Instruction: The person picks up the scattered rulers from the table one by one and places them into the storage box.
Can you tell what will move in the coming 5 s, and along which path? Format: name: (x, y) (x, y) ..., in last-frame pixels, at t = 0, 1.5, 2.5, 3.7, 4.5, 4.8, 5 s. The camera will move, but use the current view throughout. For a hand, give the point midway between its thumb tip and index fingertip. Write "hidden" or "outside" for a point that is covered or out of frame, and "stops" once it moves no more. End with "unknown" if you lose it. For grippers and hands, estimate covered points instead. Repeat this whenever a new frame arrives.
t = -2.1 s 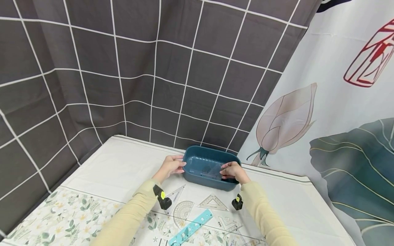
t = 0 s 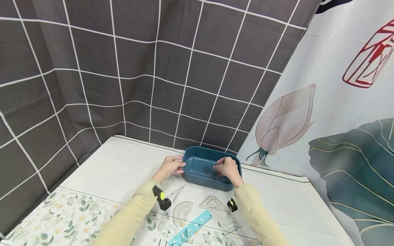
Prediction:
bluish transparent set square: (174, 197) (174, 197) (174, 197) (174, 198) (181, 200) (186, 196) (191, 191)
right hand: (217, 167) (189, 183) (185, 191) (182, 194) (187, 190) (194, 188) (198, 183)

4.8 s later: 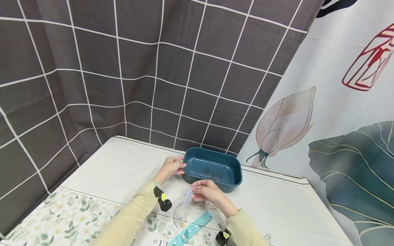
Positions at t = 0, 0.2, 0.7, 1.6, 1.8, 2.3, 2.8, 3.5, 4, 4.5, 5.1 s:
bluish transparent set square: (187, 197) (192, 192) (200, 182) (207, 169) (207, 169) (206, 172) stops
right hand: (194, 189) (199, 184) (211, 172) (223, 163) (223, 163) (219, 169) (220, 173) (220, 174) (220, 172) (218, 171) (216, 172)

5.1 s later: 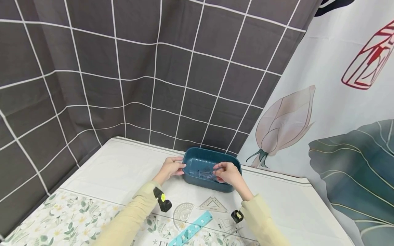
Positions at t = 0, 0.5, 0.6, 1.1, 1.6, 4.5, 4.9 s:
long clear set square: hidden hidden hidden (263, 241) (263, 241) hidden (262, 228)
right hand: (216, 172) (220, 180) (222, 183) (239, 198) (260, 211) unknown

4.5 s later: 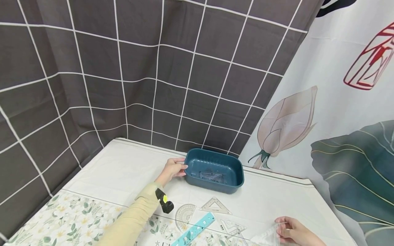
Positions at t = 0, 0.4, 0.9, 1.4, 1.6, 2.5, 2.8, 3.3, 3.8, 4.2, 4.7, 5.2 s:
long clear set square: hidden (264, 230) (259, 212) (252, 191) (244, 183) (222, 170) (217, 173) (214, 175) stops

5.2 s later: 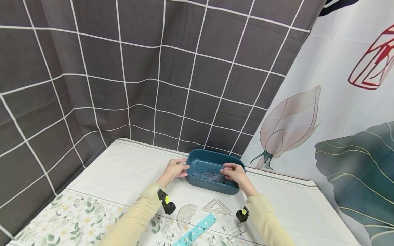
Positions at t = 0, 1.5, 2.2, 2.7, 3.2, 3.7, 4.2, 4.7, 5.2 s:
small clear isosceles set square: (232, 228) (232, 228) (232, 228) (231, 228) (231, 226) (233, 225) (230, 218) (225, 199) (219, 181)
right hand: (226, 169) (240, 213) (240, 231) (238, 232) (239, 228) (244, 226) (244, 221) (238, 203) (230, 184)

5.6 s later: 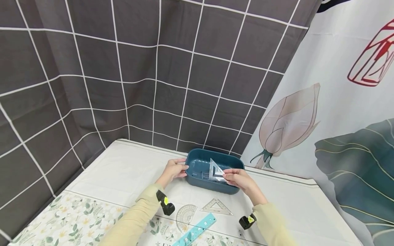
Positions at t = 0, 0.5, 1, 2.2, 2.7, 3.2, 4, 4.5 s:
right hand: (225, 176) (221, 174) (219, 177) (220, 179) (220, 177) (221, 174) (227, 183) (223, 198)

